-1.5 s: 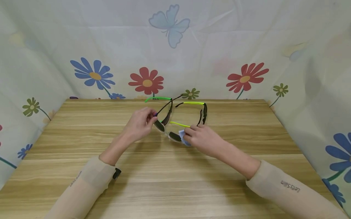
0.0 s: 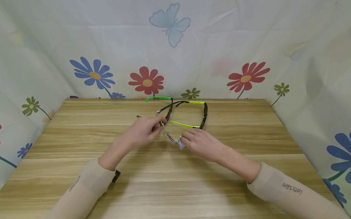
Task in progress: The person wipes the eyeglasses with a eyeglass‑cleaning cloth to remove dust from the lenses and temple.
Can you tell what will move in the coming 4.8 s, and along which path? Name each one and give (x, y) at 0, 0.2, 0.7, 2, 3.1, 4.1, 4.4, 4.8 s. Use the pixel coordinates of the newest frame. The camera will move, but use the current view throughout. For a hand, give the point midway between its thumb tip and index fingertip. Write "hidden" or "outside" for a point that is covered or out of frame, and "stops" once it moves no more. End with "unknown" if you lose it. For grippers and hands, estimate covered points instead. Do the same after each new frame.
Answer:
clear-framed sunglasses with black temples: (166, 132) (166, 132) (165, 134) (166, 136) (165, 139) (164, 141) stops
light blue cleaning cloth: (181, 143) (181, 143) (181, 145) (183, 149) (189, 147) (198, 141) (205, 130) (192, 143)
left hand: (168, 126) (169, 131) (168, 136) (168, 138) (167, 140) (165, 142) stops
right hand: (187, 139) (186, 139) (186, 140) (187, 145) (193, 144) (203, 139) (208, 132) (197, 142)

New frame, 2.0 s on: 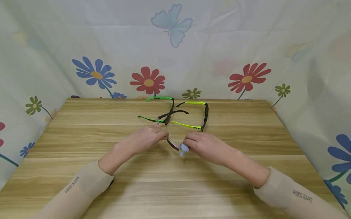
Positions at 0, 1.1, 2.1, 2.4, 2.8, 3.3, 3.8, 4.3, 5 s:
clear-framed sunglasses with black temples: (167, 136) (167, 139) (165, 141) (161, 139) (163, 140) (167, 140) stops
light blue cleaning cloth: (184, 149) (190, 147) (200, 142) (206, 130) (193, 144) (184, 152) (183, 154) (184, 153) (189, 151)
right hand: (188, 145) (195, 144) (204, 139) (209, 132) (198, 142) (189, 151) (188, 153) (189, 151) (192, 149)

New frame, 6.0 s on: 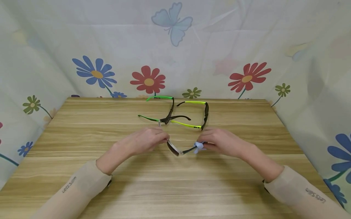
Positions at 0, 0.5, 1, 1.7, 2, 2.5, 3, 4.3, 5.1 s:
clear-framed sunglasses with black temples: (167, 141) (166, 143) (164, 146) (167, 149) (167, 150) (167, 150) (166, 150) (169, 150) (170, 150)
light blue cleaning cloth: (199, 147) (207, 142) (210, 133) (193, 132) (187, 131) (181, 130) (180, 131) (177, 132) (196, 135)
left hand: (170, 141) (168, 143) (166, 146) (170, 150) (170, 150) (171, 148) (169, 147) (170, 150) (171, 151)
right hand: (202, 145) (210, 141) (213, 134) (197, 133) (191, 131) (186, 130) (184, 130) (182, 131) (201, 135)

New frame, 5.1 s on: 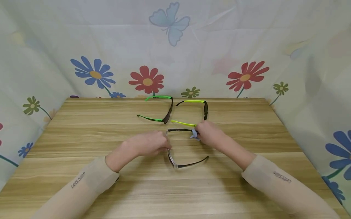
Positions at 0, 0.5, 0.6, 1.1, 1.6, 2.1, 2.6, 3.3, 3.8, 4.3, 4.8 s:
clear-framed sunglasses with black temples: (169, 150) (168, 149) (169, 149) (171, 150) (173, 152) (172, 153) (172, 153) (170, 151) (155, 142) (145, 130) (133, 120)
light blue cleaning cloth: (194, 134) (193, 129) (189, 128) (176, 130) (176, 133) (184, 135) (191, 136) (200, 140) (210, 139) (212, 138) (215, 137)
left hand: (169, 150) (168, 150) (168, 150) (172, 151) (174, 151) (174, 152) (174, 153) (171, 150) (159, 142) (148, 131) (137, 122)
right hand: (200, 134) (198, 130) (194, 129) (181, 129) (182, 132) (190, 134) (196, 137) (205, 139) (214, 139) (216, 137) (219, 136)

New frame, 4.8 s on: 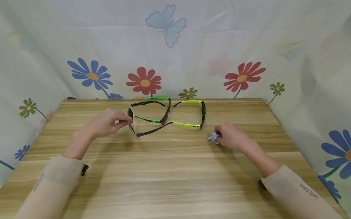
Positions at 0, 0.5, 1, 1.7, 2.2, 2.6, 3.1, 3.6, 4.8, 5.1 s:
clear-framed sunglasses with black temples: (131, 122) (122, 120) (124, 119) (123, 118) (125, 116) stops
light blue cleaning cloth: (213, 137) (213, 138) (213, 137) (211, 136) (210, 135) (209, 136) (206, 137) (204, 138) (200, 140) (200, 140)
left hand: (135, 123) (125, 121) (126, 120) (127, 117) (129, 113) (130, 113) (148, 118) (160, 123) (163, 124) (163, 121)
right hand: (217, 137) (217, 137) (217, 137) (215, 135) (215, 134) (213, 135) (210, 135) (207, 136) (204, 138) (204, 138)

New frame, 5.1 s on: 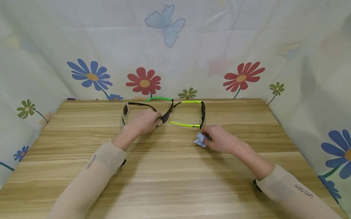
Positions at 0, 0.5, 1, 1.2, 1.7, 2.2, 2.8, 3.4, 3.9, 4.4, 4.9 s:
light blue cleaning cloth: (200, 140) (201, 140) (201, 140) (201, 140) (197, 136) (193, 130) (192, 128) (186, 128) (182, 129) (180, 126) (186, 124)
black sunglasses with green temples: (169, 111) (169, 111) (167, 109) (167, 109) (168, 111) (172, 110) (177, 115) (181, 123) (183, 125) stops
left hand: (163, 121) (162, 119) (160, 116) (160, 115) (159, 114) (162, 112) (166, 113) (168, 121) (173, 126) (176, 127) (173, 125)
right hand: (204, 138) (204, 138) (204, 138) (204, 138) (201, 135) (197, 131) (197, 129) (192, 130) (187, 130) (185, 128) (189, 126)

